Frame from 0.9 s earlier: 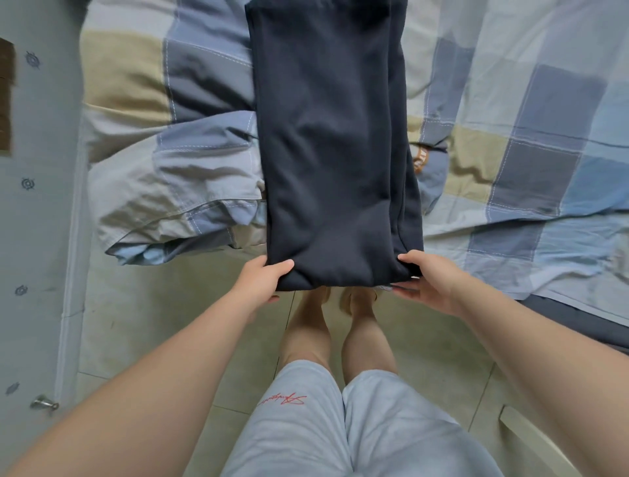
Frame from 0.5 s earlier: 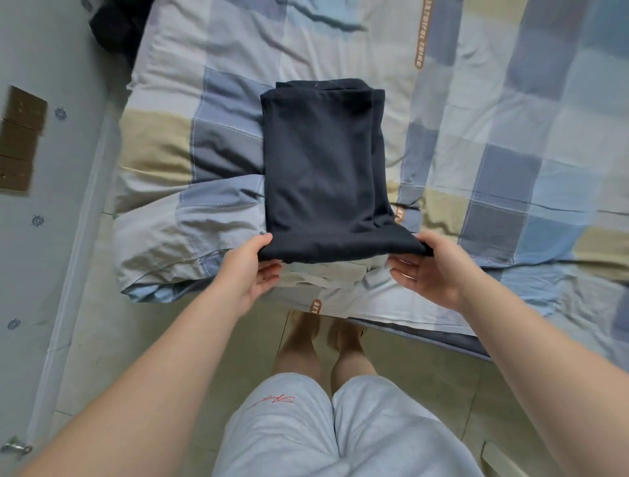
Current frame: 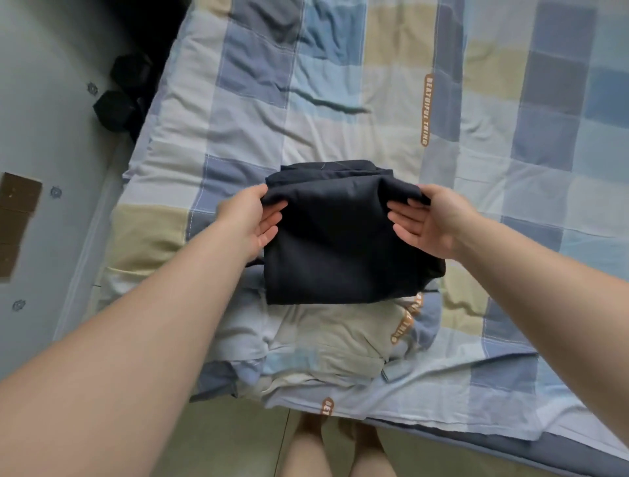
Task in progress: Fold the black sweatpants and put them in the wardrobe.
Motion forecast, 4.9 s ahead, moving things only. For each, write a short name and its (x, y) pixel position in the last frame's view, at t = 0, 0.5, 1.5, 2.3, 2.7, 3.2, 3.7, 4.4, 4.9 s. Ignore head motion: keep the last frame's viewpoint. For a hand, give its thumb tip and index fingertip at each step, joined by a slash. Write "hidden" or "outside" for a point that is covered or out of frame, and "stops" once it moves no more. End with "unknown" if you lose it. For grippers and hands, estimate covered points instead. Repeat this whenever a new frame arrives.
black sweatpants: (344, 236) (333, 217) (337, 224) outside outside hidden hidden hidden hidden
left hand: (267, 187)/(275, 191) (317, 218)/(304, 186) (308, 209)/(278, 201) (370, 437)/(342, 403) outside unknown
right hand: (409, 190)/(404, 199) (345, 215)/(344, 192) (372, 213)/(382, 206) outside outside unknown

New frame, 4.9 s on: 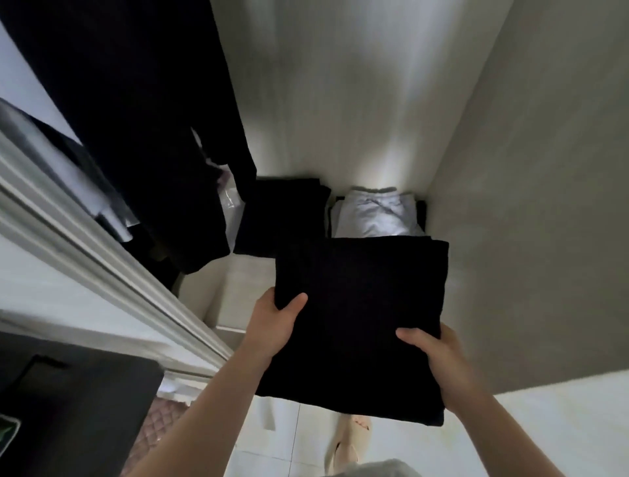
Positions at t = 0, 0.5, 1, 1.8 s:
black sweatpants: (356, 327) (344, 261) (300, 209) (284, 207)
left hand: (304, 291)/(298, 285) (305, 238)/(298, 236) (268, 198)/(261, 197) (287, 218)/(281, 203)
right hand: (397, 332)/(396, 315) (366, 257)/(368, 254) (319, 210)/(321, 205) (300, 217)/(312, 195)

